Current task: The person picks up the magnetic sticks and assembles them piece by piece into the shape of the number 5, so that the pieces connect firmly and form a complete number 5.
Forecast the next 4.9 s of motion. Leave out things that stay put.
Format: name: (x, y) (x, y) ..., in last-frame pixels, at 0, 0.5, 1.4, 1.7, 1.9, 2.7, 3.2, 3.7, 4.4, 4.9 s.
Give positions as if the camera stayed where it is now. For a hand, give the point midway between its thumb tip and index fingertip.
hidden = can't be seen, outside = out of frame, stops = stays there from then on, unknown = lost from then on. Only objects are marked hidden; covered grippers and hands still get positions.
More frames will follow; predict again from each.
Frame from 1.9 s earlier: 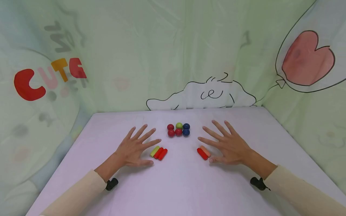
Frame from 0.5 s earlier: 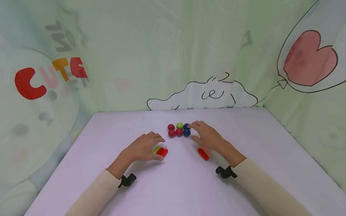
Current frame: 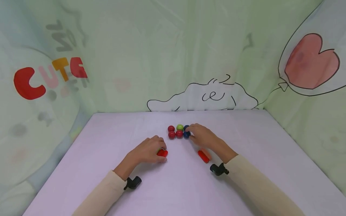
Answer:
red magnetic stick: (164, 154) (165, 154) (170, 151) (173, 149) (175, 150) (182, 152) stops
dark blue magnetic ball: (187, 134) (187, 138) (188, 142) (188, 145) (190, 147) (192, 151) stops
left hand: (174, 155) (174, 156) (178, 153) (181, 151) (183, 151) (190, 153) (189, 151) (182, 140) (181, 138) (180, 142)
right hand: (196, 135) (194, 138) (192, 143) (193, 146) (195, 149) (196, 153) stops

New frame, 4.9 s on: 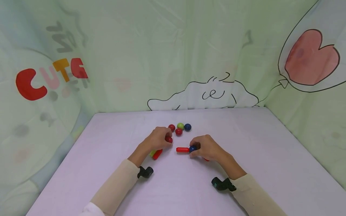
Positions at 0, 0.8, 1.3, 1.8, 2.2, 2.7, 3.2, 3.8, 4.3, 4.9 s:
red magnetic stick: (157, 154) (157, 154) (157, 154) (157, 154) (157, 154) (157, 154) (157, 154) (158, 153) (165, 152) (170, 152)
red magnetic ball: (169, 139) (171, 147) (172, 148) (173, 148) (173, 147) stops
left hand: (180, 141) (182, 148) (184, 151) (184, 151) (185, 150) (181, 147) (169, 151) (167, 154) (173, 152) (178, 152)

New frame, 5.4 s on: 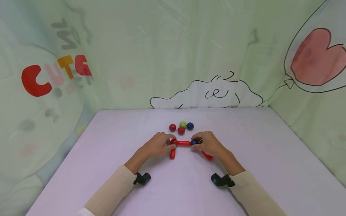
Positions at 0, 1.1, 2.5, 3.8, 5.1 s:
red magnetic ball: (181, 130) (181, 130) (181, 133) (176, 152) (173, 162)
right hand: (198, 143) (193, 133) (186, 134) (183, 153) (183, 162)

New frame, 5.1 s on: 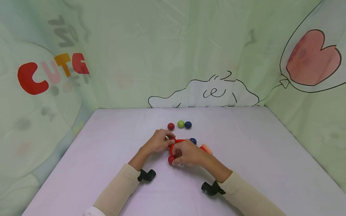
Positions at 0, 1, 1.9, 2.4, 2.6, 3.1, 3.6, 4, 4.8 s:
red magnetic stick: (203, 149) (203, 149) (204, 153) (201, 154) (200, 154) (198, 154) (193, 156) (186, 159) (183, 160)
right hand: (181, 160) (198, 151) (207, 152) (208, 155) (208, 156) (205, 156) (200, 157) (193, 161) (192, 161)

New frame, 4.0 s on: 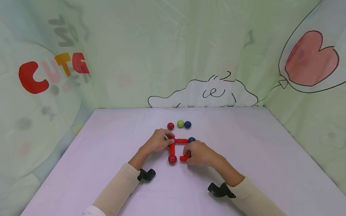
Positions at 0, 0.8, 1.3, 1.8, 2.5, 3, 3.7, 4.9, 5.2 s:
dark blue magnetic ball: (188, 125) (188, 125) (188, 125) (188, 125) (188, 125) (187, 125) (191, 128) (197, 128) (197, 132)
right hand: (193, 160) (191, 160) (199, 151) (209, 145) (204, 132) (195, 124) (198, 128) (202, 129) (203, 132)

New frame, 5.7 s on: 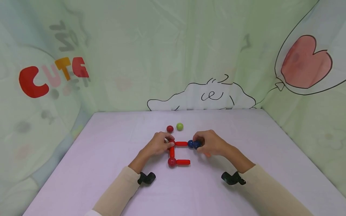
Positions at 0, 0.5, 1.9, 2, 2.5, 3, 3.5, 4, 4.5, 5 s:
red magnetic stick: (183, 162) (183, 162) (182, 159) (182, 159) (182, 159) (182, 158) (182, 156) stops
dark blue magnetic ball: (196, 145) (194, 156) (192, 158) (192, 158) (193, 158) (192, 158) (192, 156) stops
right hand: (203, 146) (200, 157) (198, 159) (198, 159) (199, 159) (199, 158) (199, 156) (197, 152) (191, 141) (190, 131)

